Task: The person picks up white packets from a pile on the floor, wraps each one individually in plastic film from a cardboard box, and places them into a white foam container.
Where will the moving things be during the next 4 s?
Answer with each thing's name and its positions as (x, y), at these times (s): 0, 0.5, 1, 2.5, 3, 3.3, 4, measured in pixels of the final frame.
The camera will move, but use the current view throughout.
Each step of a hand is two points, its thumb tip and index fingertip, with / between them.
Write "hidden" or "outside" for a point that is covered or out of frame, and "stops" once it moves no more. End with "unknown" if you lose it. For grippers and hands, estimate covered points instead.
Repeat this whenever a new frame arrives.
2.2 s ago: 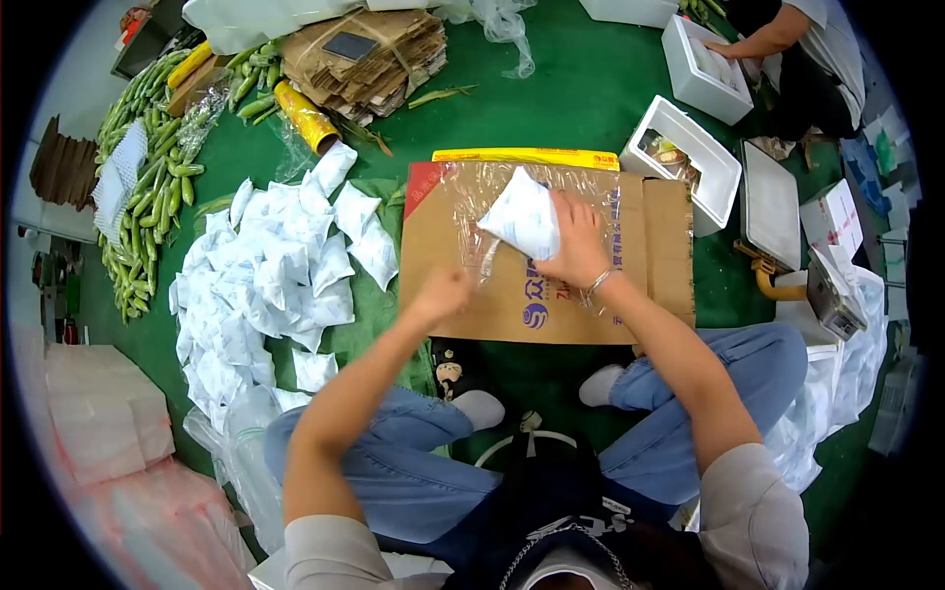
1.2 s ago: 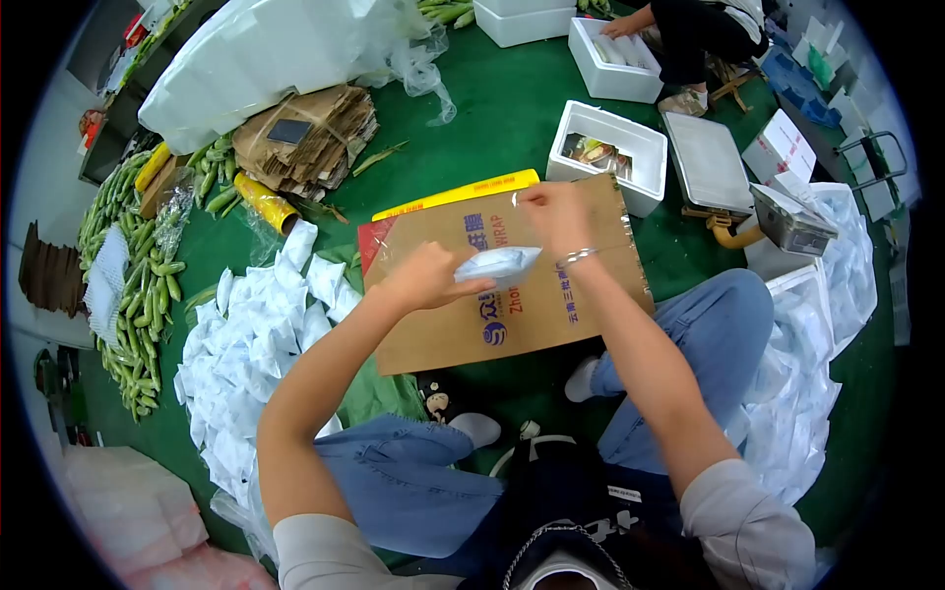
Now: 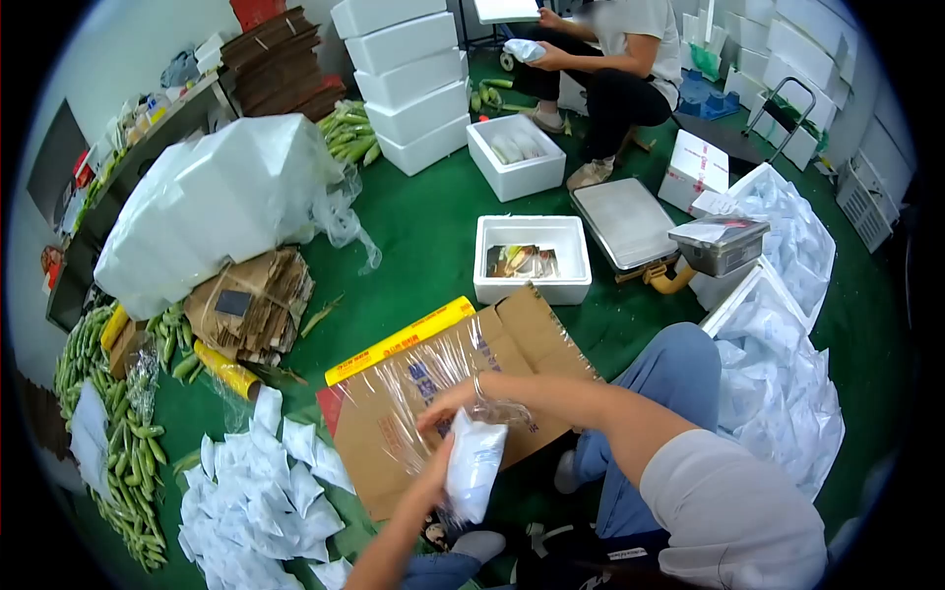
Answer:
white packet: (474, 465) (484, 526) (441, 528) (553, 520) hidden hidden hidden
left hand: (452, 436)/(468, 442) (475, 518)/(501, 528) (428, 524)/(450, 509) (547, 560)/(518, 535) unknown
right hand: (420, 421)/(419, 432) (427, 500)/(448, 510) (449, 548)/(445, 519) outside/(531, 585) (531, 556)/(522, 551) (517, 542)/(511, 536) (505, 503)/(506, 500)

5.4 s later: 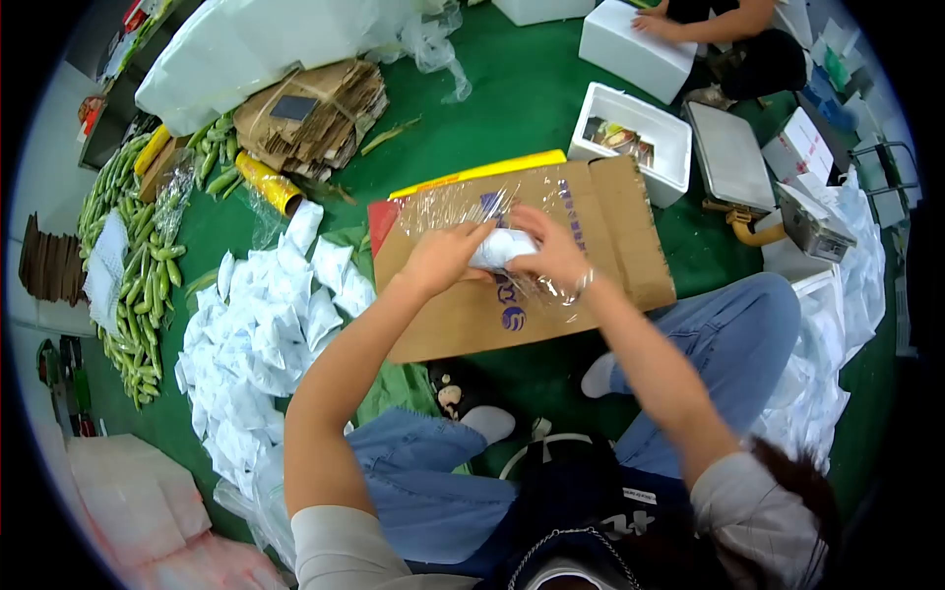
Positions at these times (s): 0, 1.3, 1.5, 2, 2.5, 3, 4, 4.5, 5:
white packet: (502, 249) (523, 281) (515, 289) (521, 443) (483, 460) (437, 494) hidden hidden hidden
white packet: hidden hidden hidden hidden hidden (238, 436) (238, 436) (247, 374) (540, 265)
clear plastic film: (495, 229) (480, 234) (470, 233) (500, 264) (499, 241) (499, 241) (499, 241) (499, 241) (489, 248)
left hand: (488, 279)/(495, 223) (526, 280)/(494, 255) (528, 265)/(494, 262) (551, 420)/(554, 434) (484, 418)/(524, 457) (380, 455)/(418, 430) (267, 460)/(249, 465) (258, 381)/(243, 381) (464, 319)/(438, 289)
right hand: (511, 278)/(519, 226) (475, 240)/(469, 256) (472, 242)/(470, 255) (485, 308)/(472, 293) (480, 409)/(458, 398) (429, 569)/(404, 546) (430, 344)/(426, 329) (464, 349)/(464, 328) (526, 304)/(556, 235)

